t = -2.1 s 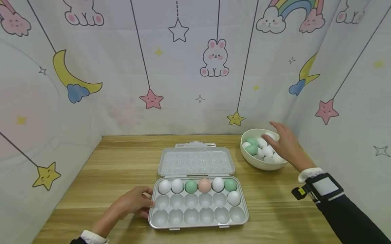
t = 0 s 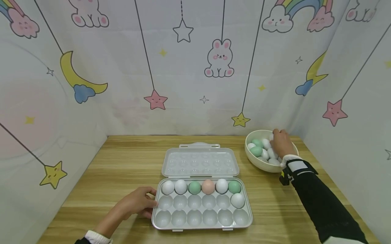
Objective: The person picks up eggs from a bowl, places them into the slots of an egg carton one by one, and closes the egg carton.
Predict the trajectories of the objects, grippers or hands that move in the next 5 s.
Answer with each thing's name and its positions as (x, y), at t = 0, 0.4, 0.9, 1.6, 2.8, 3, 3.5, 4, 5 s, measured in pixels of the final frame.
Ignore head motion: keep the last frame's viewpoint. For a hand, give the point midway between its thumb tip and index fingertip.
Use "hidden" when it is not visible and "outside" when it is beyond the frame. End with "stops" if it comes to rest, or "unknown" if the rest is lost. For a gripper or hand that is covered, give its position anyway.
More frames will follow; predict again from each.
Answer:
white egg: (272, 137) (273, 137) (276, 130) (276, 124) (230, 185) (227, 192) (224, 198) stops
right hand: (268, 137) (269, 136) (270, 128) (269, 124) (224, 183) (221, 190) (218, 195) stops

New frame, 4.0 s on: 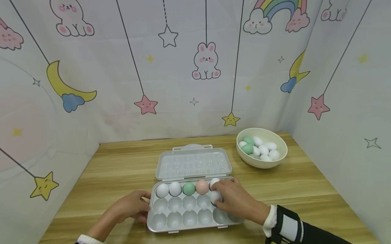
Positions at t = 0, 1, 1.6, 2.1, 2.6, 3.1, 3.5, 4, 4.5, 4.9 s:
right hand: (210, 195) (211, 195) (228, 161) (240, 140) (244, 135) (245, 138) (243, 142) (241, 146) (242, 147) (244, 142)

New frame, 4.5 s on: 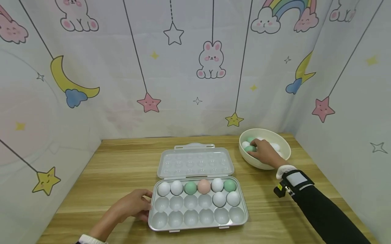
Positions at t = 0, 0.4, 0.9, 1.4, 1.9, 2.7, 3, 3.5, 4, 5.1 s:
green egg: (250, 149) (254, 144) (252, 136) (242, 140) (224, 162) (207, 194) (206, 199) stops
right hand: (245, 148) (247, 143) (245, 135) (235, 139) (217, 163) (201, 194) (199, 198) (199, 202) (198, 201) (208, 174)

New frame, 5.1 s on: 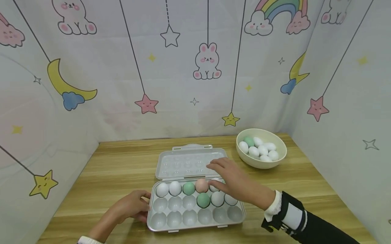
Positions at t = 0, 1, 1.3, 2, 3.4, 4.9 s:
white egg: (243, 147) (243, 147) (243, 147) (242, 145) (243, 140) (209, 158)
right hand: (205, 173) (240, 134) (245, 134) (240, 143) (238, 137) (204, 158)

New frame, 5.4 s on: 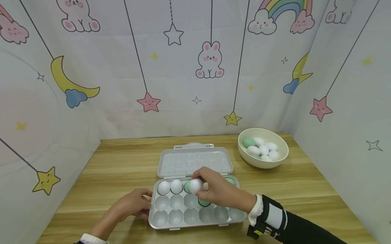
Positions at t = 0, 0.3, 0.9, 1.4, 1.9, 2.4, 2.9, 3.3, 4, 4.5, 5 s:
white egg: (196, 186) (192, 193) (190, 200) stops
right hand: (191, 185) (188, 192) (185, 198) (185, 198) (189, 190) (216, 157) (241, 134) (241, 133) (240, 138) (240, 142) (240, 142)

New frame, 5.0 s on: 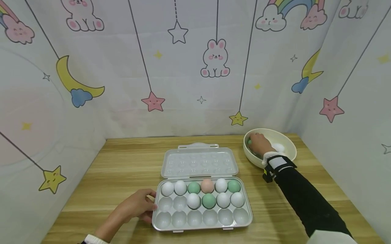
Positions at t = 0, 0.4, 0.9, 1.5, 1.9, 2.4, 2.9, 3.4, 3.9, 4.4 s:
green egg: (250, 142) (250, 139) (254, 131) (247, 125) (225, 137) (197, 163) (182, 191) (179, 198) (178, 202) (178, 204)
right hand: (246, 142) (246, 139) (247, 129) (240, 124) (217, 135) (192, 161) (176, 189) (174, 196) (173, 199) (174, 200)

